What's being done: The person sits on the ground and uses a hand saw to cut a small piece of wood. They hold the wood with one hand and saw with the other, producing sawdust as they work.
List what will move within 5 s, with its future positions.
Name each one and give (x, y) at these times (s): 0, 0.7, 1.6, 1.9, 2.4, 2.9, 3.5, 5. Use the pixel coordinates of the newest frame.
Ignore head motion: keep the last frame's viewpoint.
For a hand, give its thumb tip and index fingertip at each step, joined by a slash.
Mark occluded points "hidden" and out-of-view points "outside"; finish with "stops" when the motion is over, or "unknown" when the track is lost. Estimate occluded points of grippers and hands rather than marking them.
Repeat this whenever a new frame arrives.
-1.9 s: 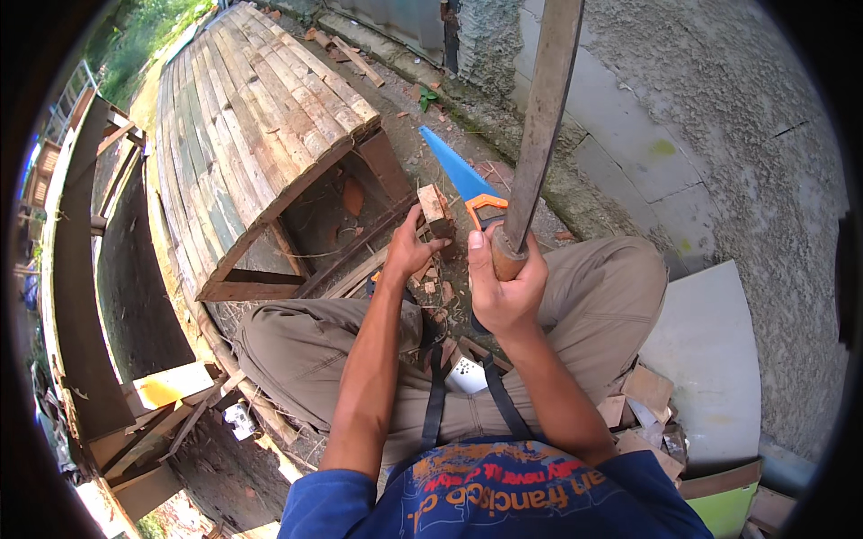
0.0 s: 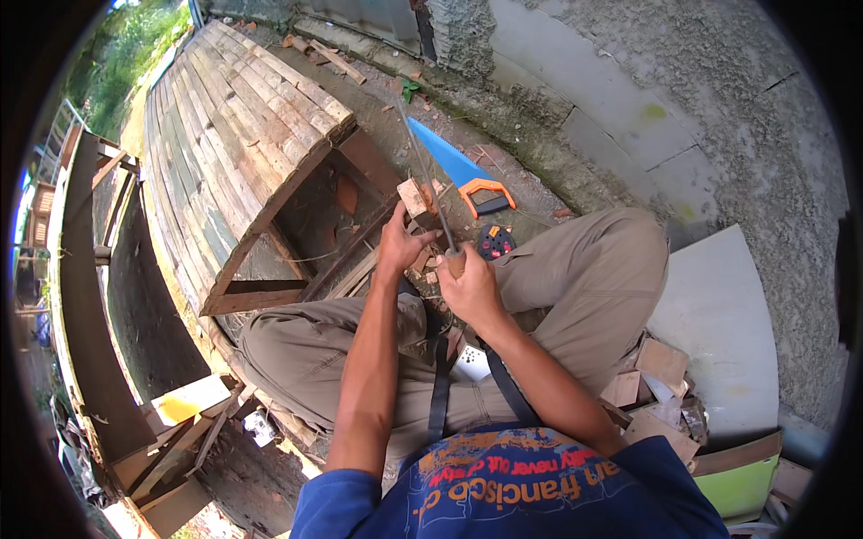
machete with wooden handle: (431, 189) (439, 168) (417, 175) (423, 168) stops
short wooden block: (419, 206) (399, 216) (420, 201) stops
left hand: (440, 234)/(419, 198) (411, 239)/(406, 213) (441, 230)/(423, 196) (445, 231)/(425, 193) unknown

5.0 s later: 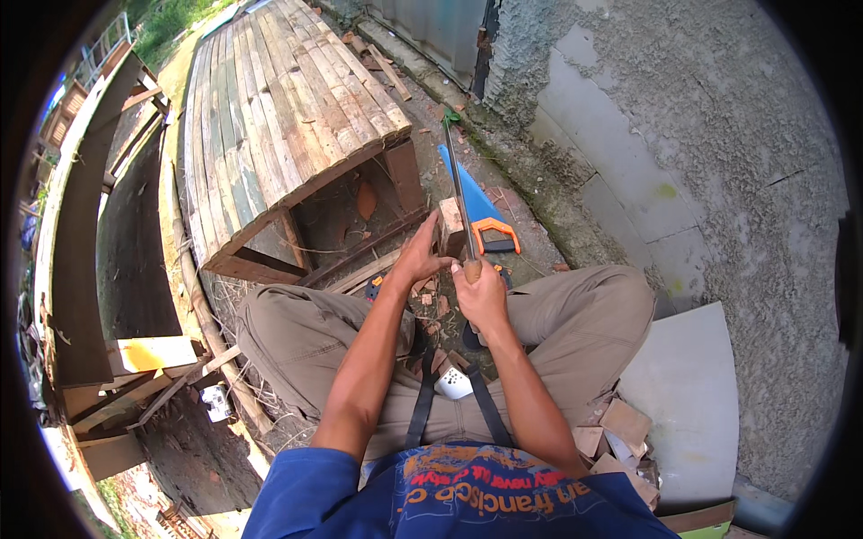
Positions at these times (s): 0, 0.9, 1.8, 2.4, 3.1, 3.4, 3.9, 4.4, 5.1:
machete with wooden handle: (460, 194) (475, 187) (487, 180) (495, 163) (472, 199) (479, 188) (479, 190) (463, 195) (448, 204)
short wooden block: (452, 226) (466, 221) (472, 220) (481, 225) (461, 230) (466, 222) (470, 220) (456, 217) (445, 230)
left hand: (457, 256)/(442, 212) (468, 256)/(459, 222) (475, 261)/(462, 219) (484, 254)/(474, 212) (471, 265)/(461, 228) (473, 261)/(462, 223) (479, 257)/(464, 214) (466, 257)/(448, 209) (461, 266)/(454, 233)
right hand: (456, 265)/(466, 269) (463, 262)/(475, 271) (470, 264)/(483, 275) (478, 257)/(488, 262) (463, 269)/(475, 277) (466, 262)/(480, 270) (469, 259)/(481, 269) (458, 259)/(470, 265) (448, 273)/(461, 277)

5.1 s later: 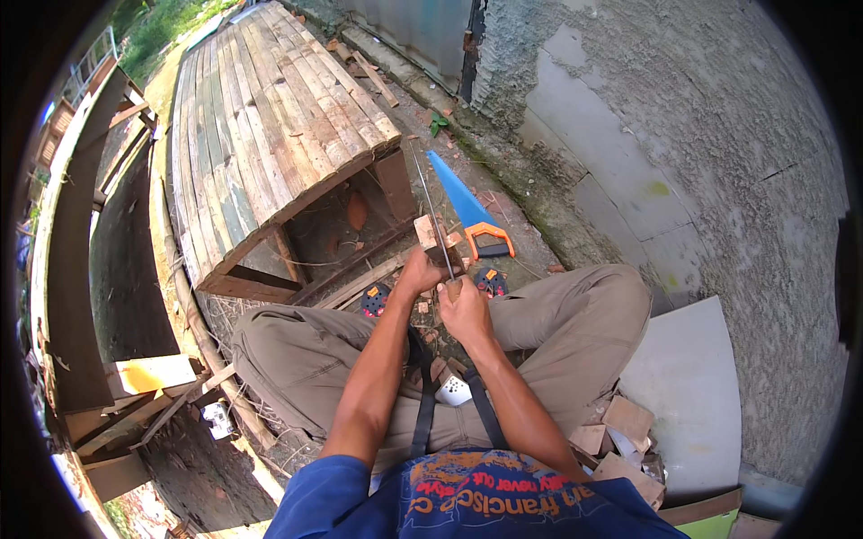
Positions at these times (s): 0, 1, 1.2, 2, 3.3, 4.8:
machete with wooden handle: (433, 216) (465, 212) (461, 213) (445, 221) (442, 198) (467, 184)
short wooden block: (431, 241) (458, 243) (457, 242) (437, 241) (426, 232) (430, 243)
left hand: (450, 277)/(441, 243) (466, 284)/(437, 231) (456, 283)/(429, 235) (420, 222)/(418, 222) (414, 221)/(405, 212) (420, 237)/(414, 229)
right hand: (437, 286)/(451, 289) (461, 286)/(475, 291) (457, 282)/(471, 289) (444, 286)/(456, 294) (436, 274)/(447, 280) (448, 272)/(458, 282)

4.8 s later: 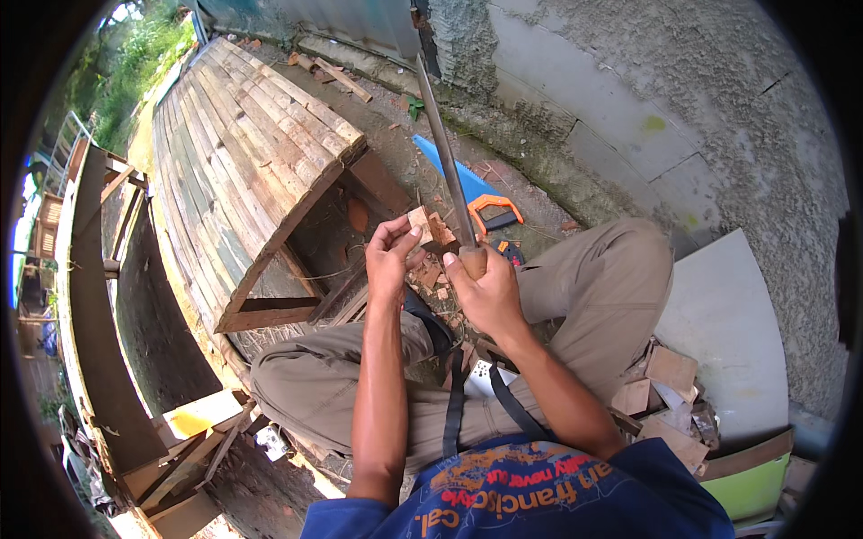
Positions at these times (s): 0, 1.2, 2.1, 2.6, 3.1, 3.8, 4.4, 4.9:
machete with wooden handle: (448, 164) (471, 159) (436, 149) (443, 147) (451, 142) (434, 227) stops
right hand: (447, 260)/(461, 267) (452, 262)/(462, 271) (443, 268)/(457, 267) (446, 264)/(458, 263) (448, 262)/(459, 264) (447, 286)/(462, 291) (449, 285)/(461, 288) (448, 293)/(461, 295)

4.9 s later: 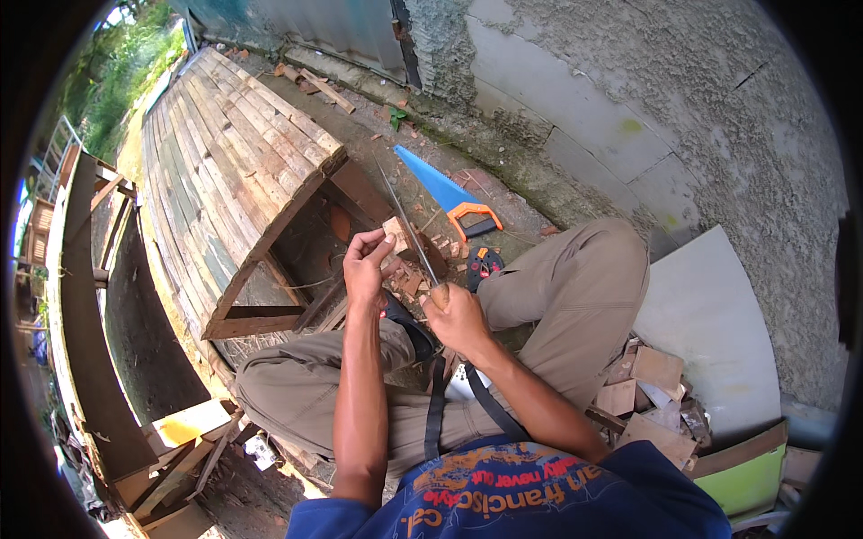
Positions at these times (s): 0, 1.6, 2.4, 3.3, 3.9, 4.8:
machete with wooden handle: (411, 232) (400, 192) (416, 245) (422, 250) (419, 229) (418, 241)
right hand: (427, 298)/(439, 300) (419, 287)/(435, 285) (431, 304)/(443, 306) (434, 313)/(447, 315) (435, 282)/(447, 297) (438, 293)/(450, 311)

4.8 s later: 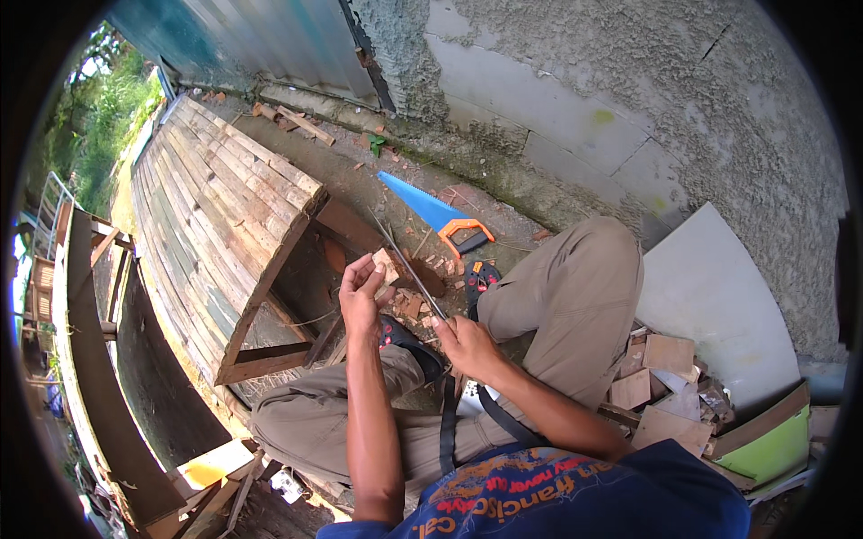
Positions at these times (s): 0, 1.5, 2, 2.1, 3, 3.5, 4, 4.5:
machete with wooden handle: (410, 269) (416, 275) (408, 275) (394, 237) (400, 268) (395, 264) (398, 273) (392, 268)
left hand: (385, 267)/(376, 258) (382, 267)/(377, 263) (374, 272)/(369, 270) (373, 274)/(368, 271) (374, 268)/(371, 268) (375, 270)/(371, 270) (373, 269)/(367, 269) (367, 270)/(360, 273)

